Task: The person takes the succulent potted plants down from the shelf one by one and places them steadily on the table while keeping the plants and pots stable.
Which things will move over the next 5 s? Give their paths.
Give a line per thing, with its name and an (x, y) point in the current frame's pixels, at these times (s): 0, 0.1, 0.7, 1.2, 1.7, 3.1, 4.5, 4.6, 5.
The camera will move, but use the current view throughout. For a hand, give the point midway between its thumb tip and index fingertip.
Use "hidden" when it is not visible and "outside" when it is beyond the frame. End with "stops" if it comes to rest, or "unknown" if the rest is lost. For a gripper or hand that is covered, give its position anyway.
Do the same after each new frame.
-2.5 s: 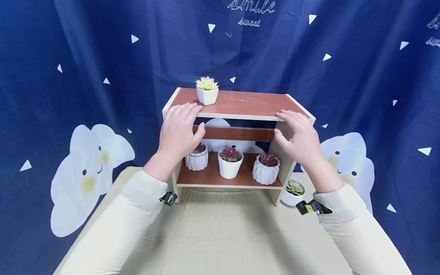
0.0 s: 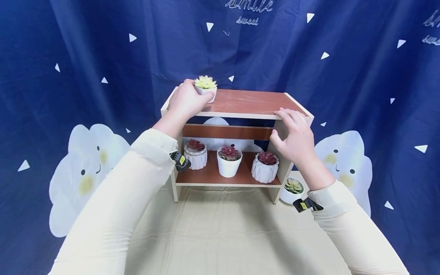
light green succulent in small white angular pot: (206, 89) (206, 89) (205, 90) (202, 92) (199, 94) (167, 91) (146, 108) (146, 110) (147, 119)
left hand: (200, 86) (200, 88) (199, 90) (196, 93) (192, 93) (158, 88) (138, 106) (138, 109) (138, 118)

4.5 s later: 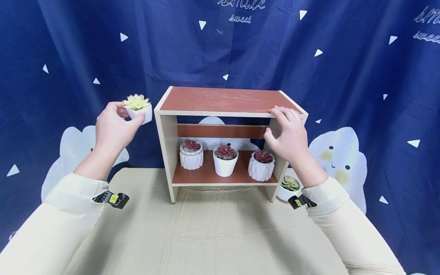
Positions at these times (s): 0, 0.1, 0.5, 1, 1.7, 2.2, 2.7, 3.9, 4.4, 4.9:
light green succulent in small white angular pot: (139, 108) (138, 111) (140, 120) (141, 127) (144, 143) (147, 151) (150, 159) (156, 178) (156, 183) (155, 188)
left hand: (130, 107) (130, 110) (131, 119) (133, 127) (136, 144) (140, 153) (143, 162) (150, 181) (151, 187) (151, 191)

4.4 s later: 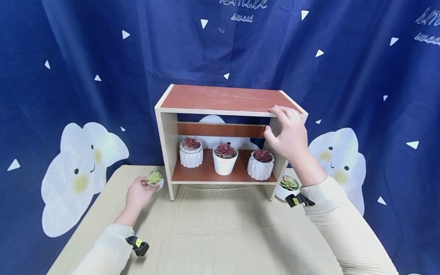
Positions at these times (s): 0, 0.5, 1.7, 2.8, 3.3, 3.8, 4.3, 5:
left hand: (150, 184) (150, 188) (151, 193) (145, 187) (145, 180) (147, 169) (150, 157) (150, 139)

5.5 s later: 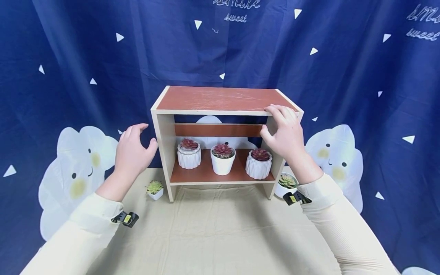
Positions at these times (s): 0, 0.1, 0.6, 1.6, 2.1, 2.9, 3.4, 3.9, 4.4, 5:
left hand: (147, 132) (147, 130) (148, 120) (161, 106) (178, 106) (188, 111) stops

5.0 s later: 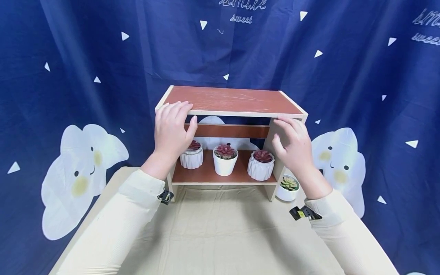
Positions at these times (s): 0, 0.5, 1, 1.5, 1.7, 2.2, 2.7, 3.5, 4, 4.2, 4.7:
right hand: (275, 127) (273, 135) (268, 144) (267, 150) (266, 151) (264, 153) (261, 158) stops

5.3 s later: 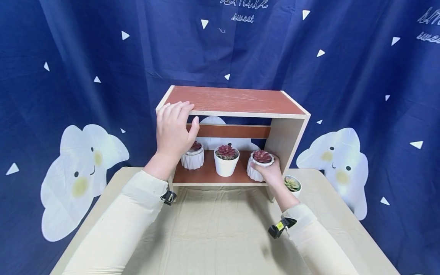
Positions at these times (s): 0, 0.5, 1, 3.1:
red succulent in ribbed marbled white pot: (260, 166) (260, 168) (260, 170) (266, 180)
right hand: (261, 159) (261, 162) (262, 164) (267, 174)

